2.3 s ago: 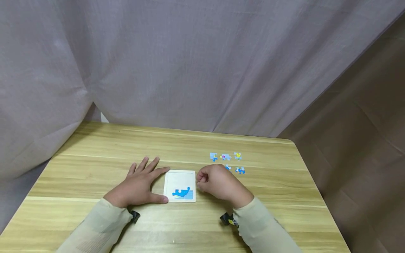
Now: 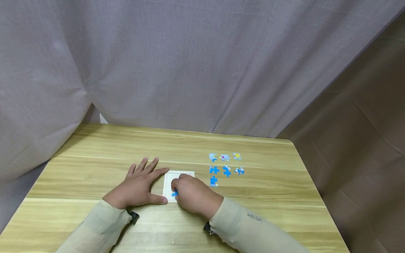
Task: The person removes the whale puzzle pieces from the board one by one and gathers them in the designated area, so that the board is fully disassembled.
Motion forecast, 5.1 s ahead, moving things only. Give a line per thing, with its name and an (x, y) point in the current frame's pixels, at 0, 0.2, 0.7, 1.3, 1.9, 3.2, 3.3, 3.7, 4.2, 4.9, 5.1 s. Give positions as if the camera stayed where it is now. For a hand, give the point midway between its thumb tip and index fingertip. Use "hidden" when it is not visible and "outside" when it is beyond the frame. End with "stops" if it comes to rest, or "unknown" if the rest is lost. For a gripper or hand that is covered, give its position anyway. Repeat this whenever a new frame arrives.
blue whale belly edge puzzle piece: (175, 194) (175, 194) (176, 194) (177, 194) (178, 195) (195, 187) (200, 185) (218, 180) (228, 182) stops
right hand: (184, 193) (183, 193) (183, 193) (184, 194) (186, 192) (202, 182) (206, 181) (225, 176) (235, 178) stops

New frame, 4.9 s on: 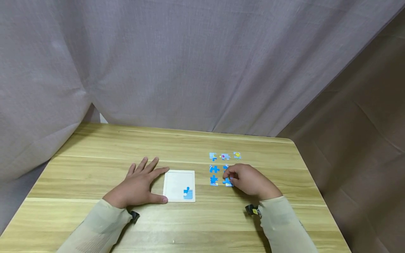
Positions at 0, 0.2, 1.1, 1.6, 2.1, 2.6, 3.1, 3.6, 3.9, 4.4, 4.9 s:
right hand: (234, 178) (235, 178) (234, 179) (235, 178) (236, 176) (235, 176) (216, 179) (198, 189) (195, 192) stops

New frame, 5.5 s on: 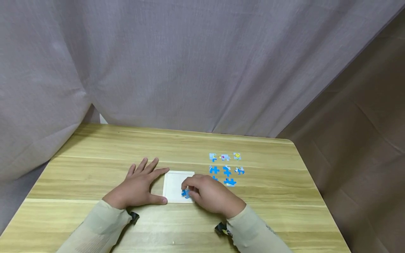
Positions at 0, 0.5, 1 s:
light blue corner puzzle piece: (187, 193) (211, 178) (238, 172)
right hand: (194, 188) (216, 173) (244, 167)

